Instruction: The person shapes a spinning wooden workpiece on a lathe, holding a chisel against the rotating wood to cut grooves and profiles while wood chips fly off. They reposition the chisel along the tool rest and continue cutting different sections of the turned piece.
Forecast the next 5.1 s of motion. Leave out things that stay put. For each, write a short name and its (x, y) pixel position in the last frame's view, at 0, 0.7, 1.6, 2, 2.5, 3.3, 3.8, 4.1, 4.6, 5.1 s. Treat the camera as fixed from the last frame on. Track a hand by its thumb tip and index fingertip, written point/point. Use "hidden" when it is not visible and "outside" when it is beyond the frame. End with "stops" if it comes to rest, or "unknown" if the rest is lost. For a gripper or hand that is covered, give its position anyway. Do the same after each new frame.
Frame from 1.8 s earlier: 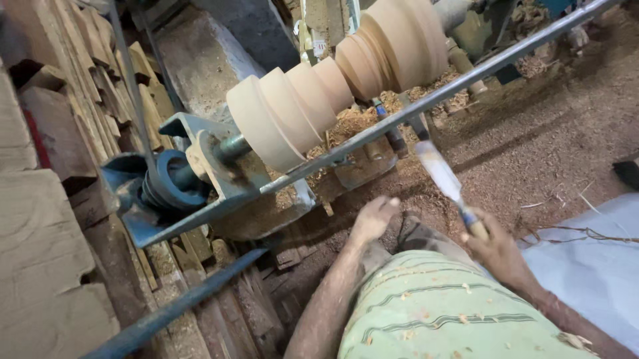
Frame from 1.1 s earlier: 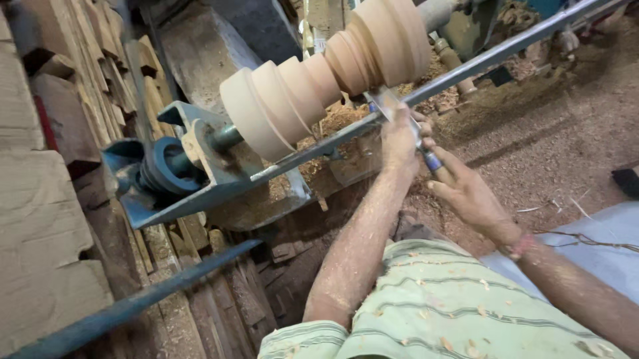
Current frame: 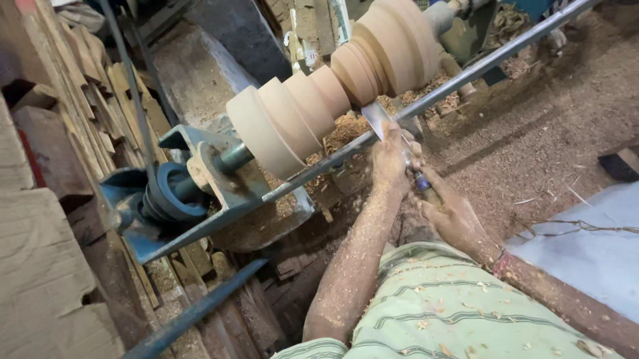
wide flat chisel with blue collar: (412, 170) (424, 164) (437, 153) (422, 163) (414, 172) (418, 169) (423, 167) (425, 165) (436, 159) (429, 161)
left hand: (390, 122)/(408, 138) (401, 113)/(415, 126) (408, 109)/(421, 117) (394, 115)/(415, 133) (391, 122)/(409, 138) (395, 118)/(410, 136) (399, 117)/(416, 132) (401, 115)/(415, 129) (411, 109)/(427, 124) (407, 113)/(422, 128)
right hand: (421, 207)/(426, 168) (437, 203)/(440, 168) (454, 192)/(448, 151) (436, 203)/(436, 163) (425, 209)/(429, 171) (426, 206)/(430, 169) (434, 203)/(436, 166) (438, 203)/(439, 166) (450, 197)/(448, 156) (444, 202)/(442, 158)

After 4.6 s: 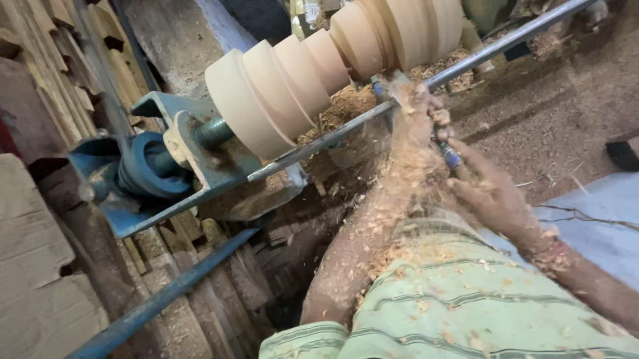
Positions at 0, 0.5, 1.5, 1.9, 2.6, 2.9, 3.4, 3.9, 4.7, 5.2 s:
wide flat chisel with blue collar: (440, 143) (432, 144) (413, 162) (410, 165) (412, 164) (416, 160) (428, 157) (435, 151) (444, 148) (435, 154)
left hand: (420, 84)/(435, 102) (414, 89)/(429, 106) (395, 101)/(414, 120) (396, 103)/(411, 120) (396, 126)/(416, 119) (406, 109)/(420, 118) (407, 103)/(422, 120) (412, 97)/(414, 98) (413, 98)/(420, 102) (422, 106)/(428, 105)
right hand: (449, 185)/(454, 141) (443, 189)/(447, 141) (414, 198)/(425, 158) (409, 201)/(424, 161) (411, 200)/(422, 159) (417, 199)/(427, 158) (431, 192)/(438, 150) (437, 181)/(442, 143) (442, 184)/(451, 135) (443, 184)/(446, 146)

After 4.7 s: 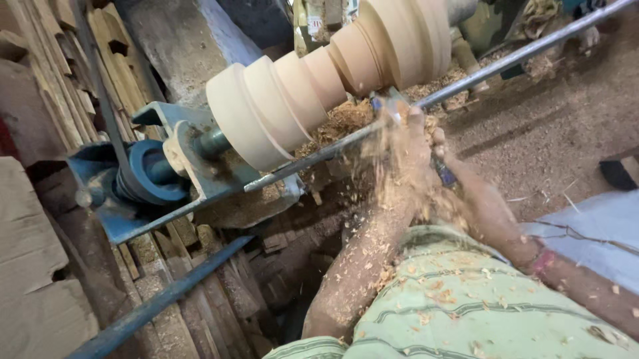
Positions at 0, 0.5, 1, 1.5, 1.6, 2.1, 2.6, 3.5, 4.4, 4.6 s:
wide flat chisel with blue collar: (437, 165) (429, 170) (419, 176) (411, 178) (413, 187) (412, 181) (419, 172) (438, 164) (426, 172) (421, 174)
left hand: (409, 114)/(416, 119) (418, 122)/(424, 121) (446, 86)/(436, 92) (464, 61)/(443, 40) (460, 64)/(441, 42) (458, 69)/(434, 47) (451, 66)/(439, 52) (450, 62)/(430, 47) (453, 18)/(446, 35) (454, 18)/(448, 38)
right hand: (435, 200)/(444, 153) (436, 200)/(439, 163) (422, 203)/(428, 162) (415, 211)/(423, 170) (416, 209)/(423, 177) (414, 206)/(421, 171) (420, 201)/(429, 164) (433, 187)/(440, 149) (432, 195)/(432, 156) (427, 199)/(429, 159)

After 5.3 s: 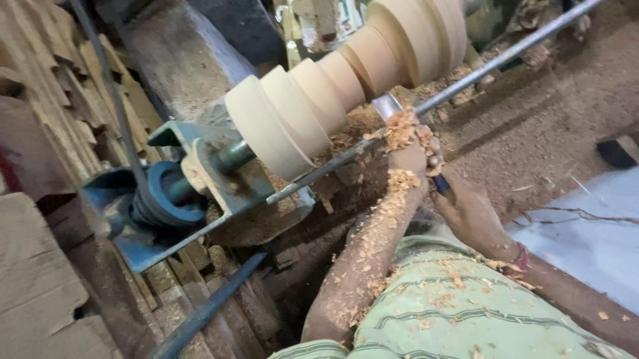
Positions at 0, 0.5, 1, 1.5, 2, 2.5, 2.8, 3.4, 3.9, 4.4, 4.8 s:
wide flat chisel with blue collar: (433, 173) (443, 168) (450, 163) (454, 159) (440, 165) (432, 174) (431, 175) (426, 178) (427, 176) (435, 171) (442, 167)
left hand: (440, 92)/(448, 104) (445, 11)/(453, 27) (440, 17)/(449, 32) (435, 101)/(448, 107) (417, 113)/(432, 126) (405, 116)/(425, 136) (411, 123)/(427, 137) (405, 122)/(423, 140) (408, 118)/(424, 140) (412, 114)/(430, 134) (412, 110)/(431, 126)
right hand: (434, 195)/(433, 174) (449, 191)/(447, 168) (455, 188)/(453, 159) (462, 188)/(460, 155) (450, 189)/(448, 154) (441, 199)/(439, 162) (434, 200)/(435, 163) (428, 203)/(433, 167) (429, 200)/(435, 166) (440, 197)/(441, 161) (446, 196)/(447, 161)

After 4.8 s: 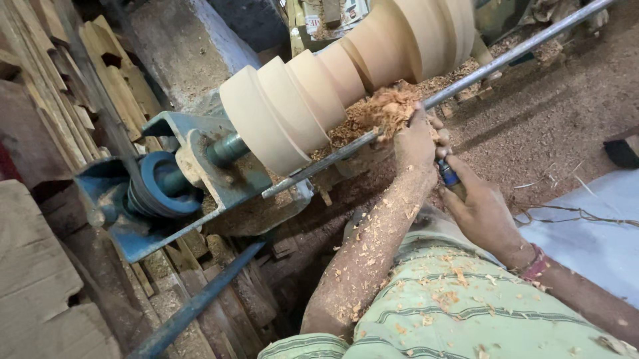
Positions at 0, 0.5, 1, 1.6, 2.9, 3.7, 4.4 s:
wide flat chisel with blue collar: (442, 166) (449, 156) (451, 151) (472, 196) hidden hidden hidden
left hand: (415, 105)/(433, 122) (422, 98)/(443, 117) (421, 96)/(442, 111) (415, 208)/(422, 209) (337, 198)/(338, 199) (324, 220)/(329, 219) (322, 211)/(329, 213)
right hand: (445, 194)/(448, 159) (453, 184)/(455, 148) (457, 182)/(458, 143) (485, 232)/(480, 203) (431, 245)/(427, 235) (331, 187)/(330, 174) (334, 189)/(335, 182)

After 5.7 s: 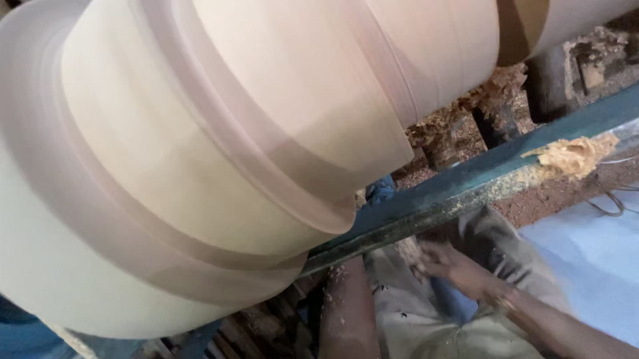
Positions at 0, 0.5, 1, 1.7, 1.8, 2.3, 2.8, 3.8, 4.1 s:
long dark steel turning tool: hidden (470, 265) (569, 272) (604, 277) (599, 274) (605, 248) outside (635, 299) (618, 337)
left hand: (330, 175)/(343, 181) (365, 209)/(395, 207) (557, 250)/(554, 240) (536, 108)/(607, 137) (548, 78)/(628, 123) (528, 48)/(611, 85) (501, 48)/(612, 65) (558, 198)/(562, 195) (454, 217)/(472, 233)
right hand: (413, 266)/(410, 263) (540, 321)/(533, 306) (609, 333)/(596, 321) outside outside outside outside outside outside

